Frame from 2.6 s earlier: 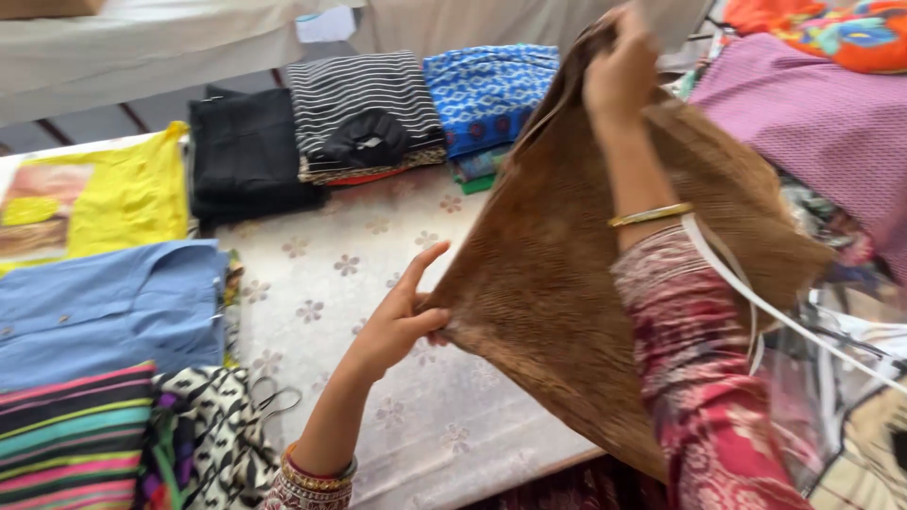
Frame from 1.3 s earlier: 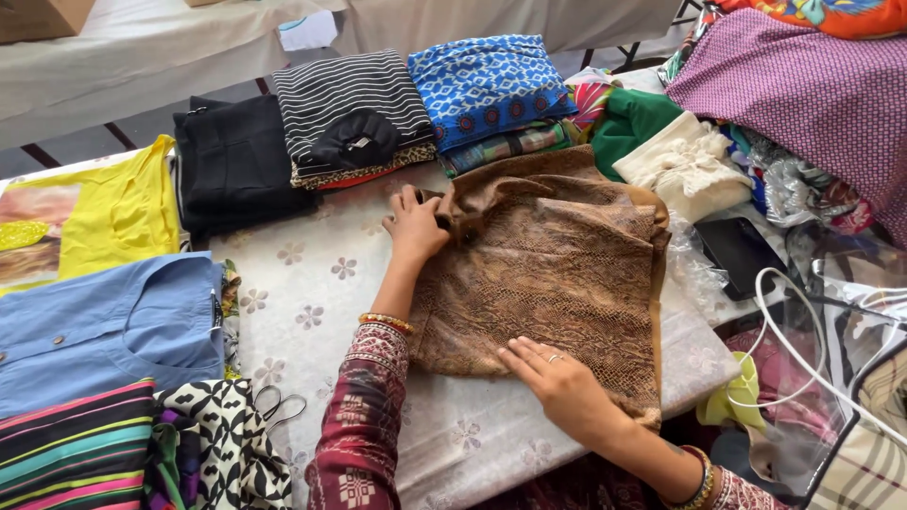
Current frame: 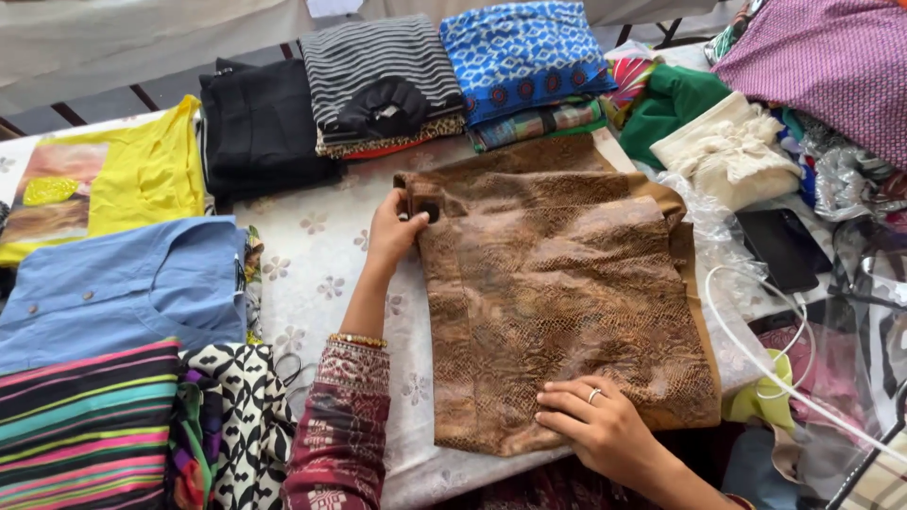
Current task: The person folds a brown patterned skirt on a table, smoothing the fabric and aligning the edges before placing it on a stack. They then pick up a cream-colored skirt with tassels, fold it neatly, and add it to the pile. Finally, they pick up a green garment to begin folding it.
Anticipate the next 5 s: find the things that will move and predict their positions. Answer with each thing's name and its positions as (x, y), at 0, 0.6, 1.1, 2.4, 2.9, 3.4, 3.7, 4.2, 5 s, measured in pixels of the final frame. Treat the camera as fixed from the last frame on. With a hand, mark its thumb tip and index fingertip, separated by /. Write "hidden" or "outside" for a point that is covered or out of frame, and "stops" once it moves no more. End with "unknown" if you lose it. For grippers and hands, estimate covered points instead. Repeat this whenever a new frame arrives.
brown snakeskin-patterned skirt: (556, 290) (525, 305) (519, 285) (499, 271) (496, 272) (489, 278) (493, 271) (493, 202) (499, 258)
left hand: (426, 214)/(417, 196) (391, 223)/(360, 185) (508, 430)/(560, 346) (384, 257)/(369, 225) (374, 242)/(362, 228) (384, 254)/(352, 241) (380, 246)/(347, 236) (355, 184)/(339, 177) (380, 281)/(383, 261)
right hand: (568, 427)/(543, 410) (597, 425)/(576, 409) (634, 357)/(627, 346) (606, 220)/(606, 211) (569, 196)/(566, 188) (552, 200)/(560, 188) (560, 187)/(570, 174) (615, 118)/(625, 109) (616, 245)/(603, 240)

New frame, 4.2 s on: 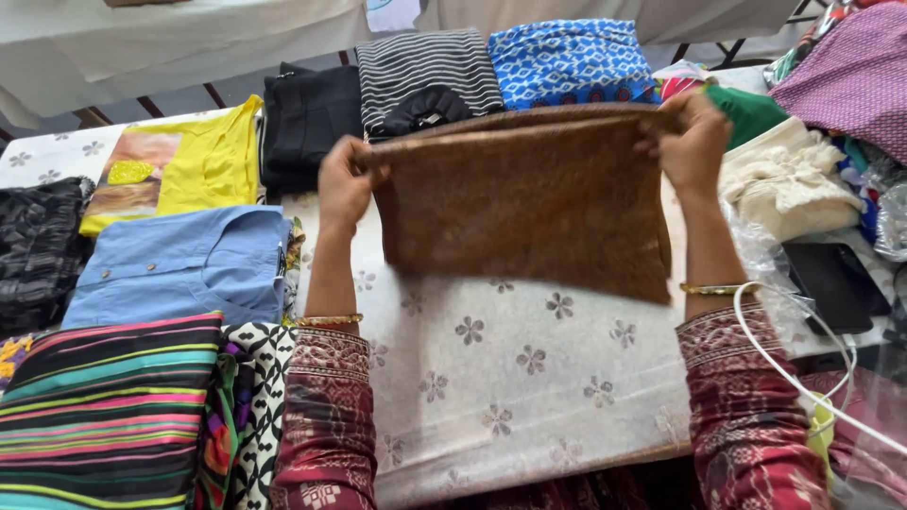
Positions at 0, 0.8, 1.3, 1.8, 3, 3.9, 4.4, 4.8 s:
brown snakeskin-patterned skirt: (522, 198) (523, 254) (520, 250) (530, 256) (533, 244) (529, 235) (479, 249) (508, 249)
left hand: (391, 173)/(377, 164) (406, 266)/(411, 247) (416, 255)/(396, 222) (427, 269)/(400, 226) (432, 256)/(395, 215) (428, 249)/(391, 209) (361, 249)/(359, 198) (438, 245)/(432, 177)
right hand: (650, 123)/(660, 114) (641, 248)/(629, 243) (596, 198)/(615, 156) (611, 165)/(622, 162) (544, 294)/(531, 243) (520, 314)/(501, 264) (491, 327)/(467, 281) (497, 287)/(485, 271)

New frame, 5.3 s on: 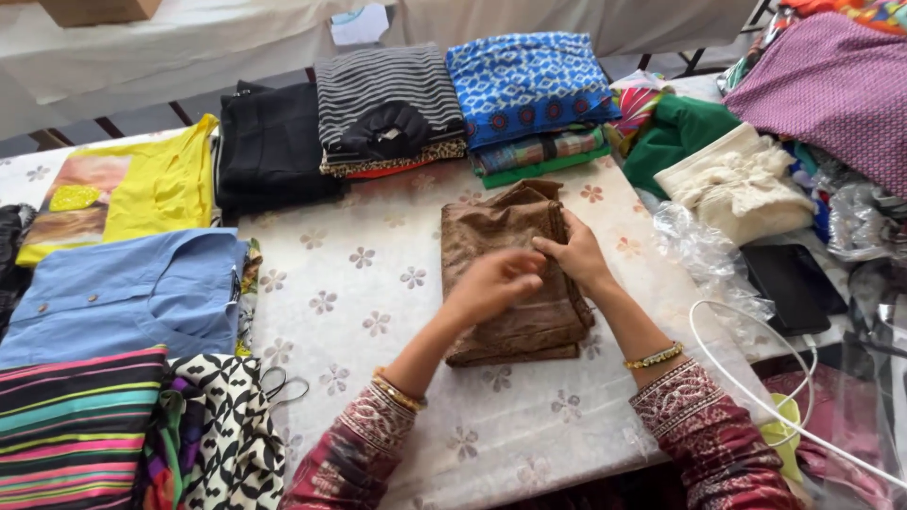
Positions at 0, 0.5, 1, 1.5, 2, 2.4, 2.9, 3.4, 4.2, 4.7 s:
brown snakeskin-patterned skirt: (514, 276) (509, 277) (437, 273) (432, 271) (427, 270) (426, 255) (452, 296) (442, 250) (456, 284) (458, 283)
left hand: (538, 280)/(541, 258) (497, 246)/(488, 227) (325, 262)/(311, 210) (460, 294)/(465, 243) (375, 304)/(379, 240) (347, 333)/(359, 277) (346, 330)/(351, 319) (321, 170)/(313, 140) (378, 263)/(366, 250) (353, 254)/(316, 223)
right hand: (536, 235)/(546, 214) (531, 259)/(534, 194) (546, 229)/(540, 222) (539, 223)/(545, 198) (500, 334)/(460, 317) (521, 263)/(514, 262) (575, 277)/(581, 268) (531, 137)/(538, 91) (540, 251)/(537, 244) (567, 225)/(549, 199)

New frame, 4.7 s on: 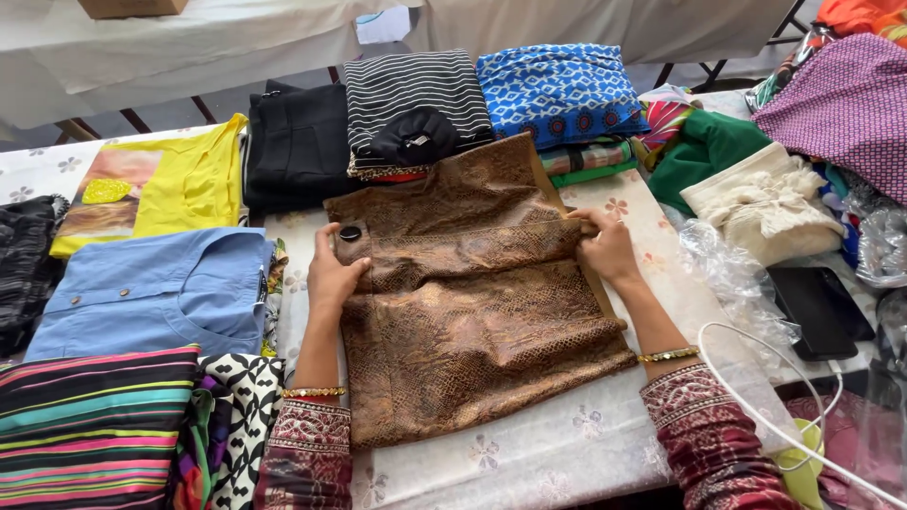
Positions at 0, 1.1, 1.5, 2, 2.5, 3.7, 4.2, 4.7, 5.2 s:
brown snakeskin-patterned skirt: (475, 295) (475, 296) (472, 296) (466, 295) (484, 340) (498, 349) (512, 317) (502, 331) (498, 334)
left hand: (370, 261)/(334, 227) (363, 254)/(354, 228) (394, 277)/(384, 252) (393, 455)/(410, 387) (356, 484)/(378, 458) (512, 214)/(503, 186) (485, 139)/(488, 136) (491, 245)/(502, 224) (423, 308)/(428, 258)
right hand: (587, 242)/(570, 214) (582, 229)/(576, 203) (581, 283)/(576, 277) (607, 378)/(603, 353) (682, 405)/(682, 404) (621, 417)/(625, 398) (620, 435)/(619, 403) (636, 485)/(618, 427) (658, 462)/(643, 438)

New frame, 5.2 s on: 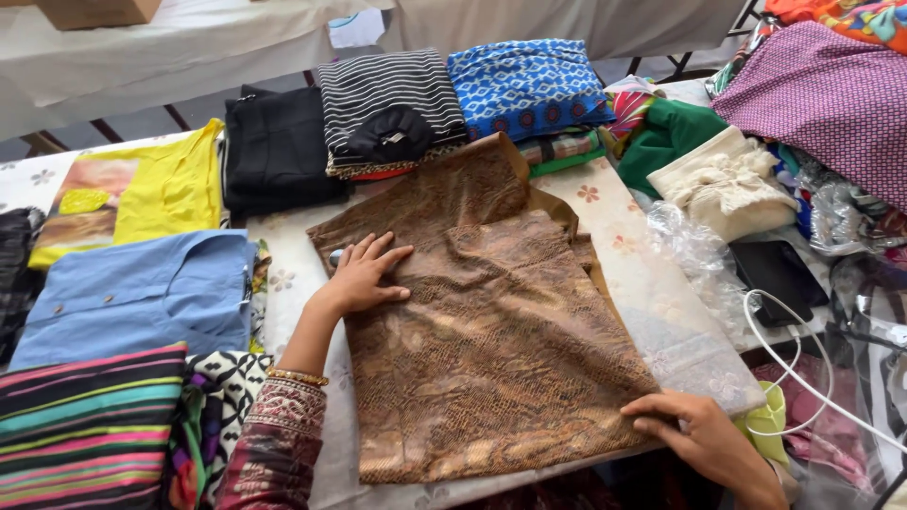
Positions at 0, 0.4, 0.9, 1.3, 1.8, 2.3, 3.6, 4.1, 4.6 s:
brown snakeskin-patterned skirt: (482, 319) (482, 317) (484, 314) (483, 307) (481, 301) (475, 305) (490, 308) (481, 299) (486, 305)
left hand: (409, 299)/(412, 249) (412, 285)/(410, 248) (361, 257)/(330, 224) (349, 246)/(320, 219) (324, 227)/(316, 223) (372, 246)/(350, 184) (508, 262)/(519, 259) (521, 196)/(517, 188) (521, 220)/(547, 174)
right hand: (638, 431)/(625, 410) (642, 399)/(641, 381) (568, 383)/(557, 354) (498, 179)/(497, 144) (516, 106)/(512, 101) (540, 166)/(536, 158) (544, 269)/(545, 217) (568, 247)/(572, 247) (589, 233)/(599, 236)

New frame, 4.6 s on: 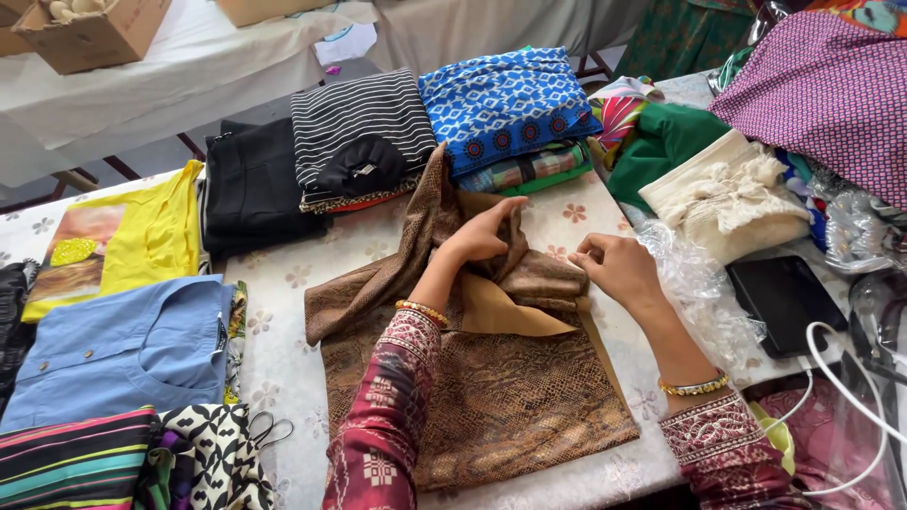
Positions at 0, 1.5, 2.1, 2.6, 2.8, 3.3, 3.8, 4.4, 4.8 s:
brown snakeskin-patterned skirt: (465, 337) (486, 330) (470, 325) (453, 326) (444, 321) (442, 316) (432, 299) (427, 281) (434, 329)
left hand: (499, 244)/(525, 193) (458, 250)/(461, 214) (350, 272)/(335, 258) (311, 266)/(314, 255) (310, 255)/(312, 248) (306, 253)/(287, 243) (300, 259)/(278, 237) (275, 233)/(280, 220) (296, 369)/(303, 360)
right hand: (570, 257)/(582, 258) (572, 263)/(571, 253) (548, 263)/(547, 254) (419, 264)/(414, 265) (448, 327)/(433, 323) (429, 178)/(411, 156) (475, 118)/(474, 117) (535, 112)/(533, 109) (610, 326)/(603, 324)

